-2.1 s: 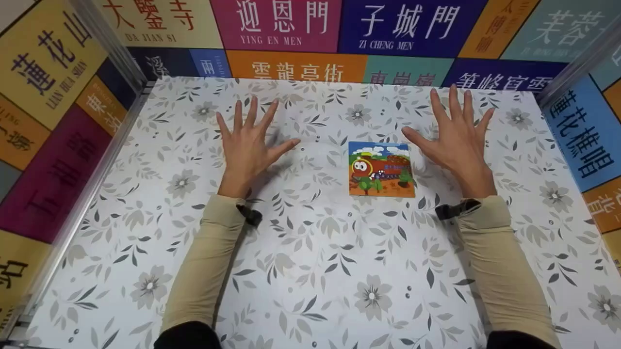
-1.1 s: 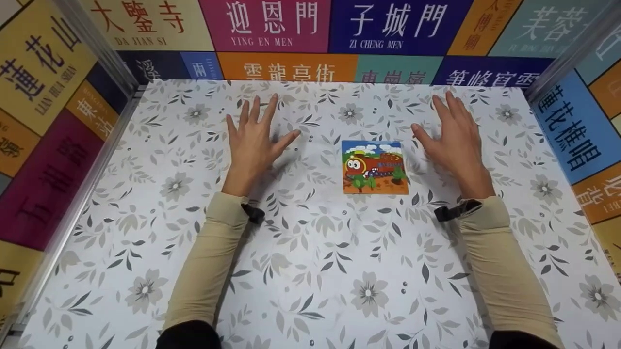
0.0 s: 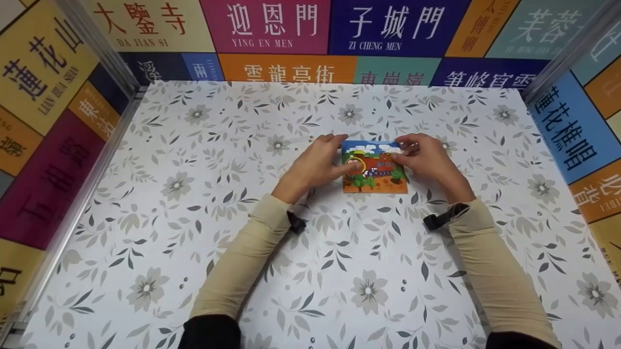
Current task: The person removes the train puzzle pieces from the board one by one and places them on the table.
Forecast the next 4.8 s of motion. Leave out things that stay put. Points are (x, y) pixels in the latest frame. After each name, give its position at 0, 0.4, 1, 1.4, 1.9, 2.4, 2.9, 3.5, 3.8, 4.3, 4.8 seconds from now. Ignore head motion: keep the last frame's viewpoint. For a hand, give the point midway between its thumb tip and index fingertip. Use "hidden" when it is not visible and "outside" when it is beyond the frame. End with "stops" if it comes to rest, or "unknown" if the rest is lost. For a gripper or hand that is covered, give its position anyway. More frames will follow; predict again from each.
left hand: (360, 146) (374, 146) (383, 146) (387, 147) (388, 149) (390, 152) (391, 149) (391, 142) (394, 141) (392, 145) (390, 146)

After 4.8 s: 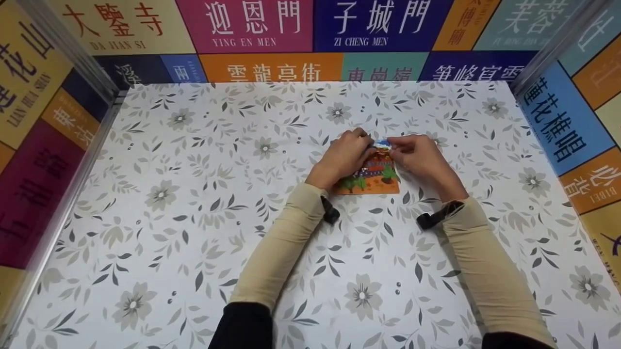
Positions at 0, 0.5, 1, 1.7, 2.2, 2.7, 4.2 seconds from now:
puzzle piece with cloud and red train car: (381, 148) (382, 149) (380, 151) (373, 144) (345, 143) (320, 144) (321, 148)
left hand: (380, 144) (381, 143) (381, 146) (377, 142) (351, 137) (326, 141) (325, 143)

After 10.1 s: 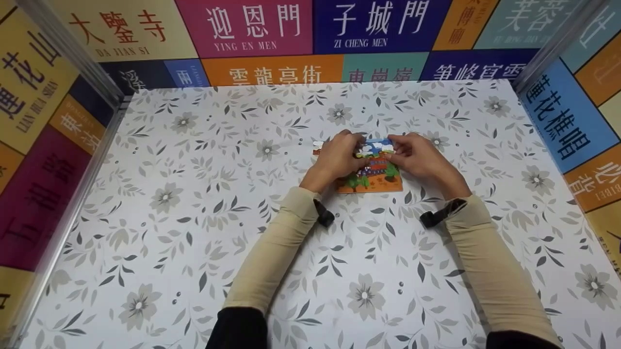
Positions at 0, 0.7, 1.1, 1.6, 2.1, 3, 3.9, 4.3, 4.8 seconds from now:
puzzle piece with blue sky between clouds: (369, 148) (367, 149) (362, 144) (343, 136) (318, 139) (301, 148) stops
left hand: (374, 149) (372, 147) (365, 141) (348, 132) (321, 135) (301, 143) (317, 138) (340, 145) (350, 149)

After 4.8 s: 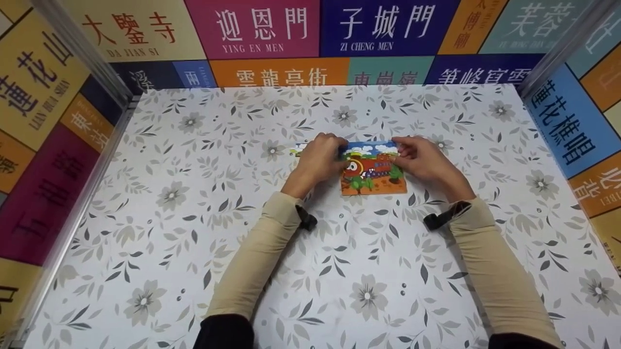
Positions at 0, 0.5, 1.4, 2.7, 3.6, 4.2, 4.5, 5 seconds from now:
puzzle piece with cloud and yellow train top: (353, 151) (353, 151) (354, 150) (348, 148) (323, 139) (301, 144) (295, 145) (284, 147)
left hand: (355, 150) (355, 152) (357, 149) (354, 145) (324, 135) (302, 139) (297, 139) (286, 142)

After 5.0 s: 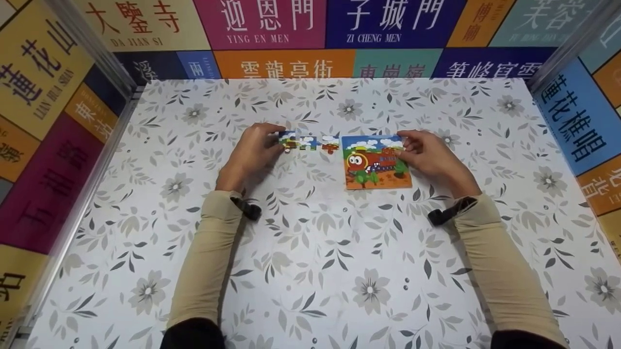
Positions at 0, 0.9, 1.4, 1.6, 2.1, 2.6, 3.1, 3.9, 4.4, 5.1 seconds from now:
left hand: (290, 134) (290, 138) (290, 135) (298, 134) (328, 134) (353, 145) (377, 156) (391, 156) (394, 157) (398, 157)

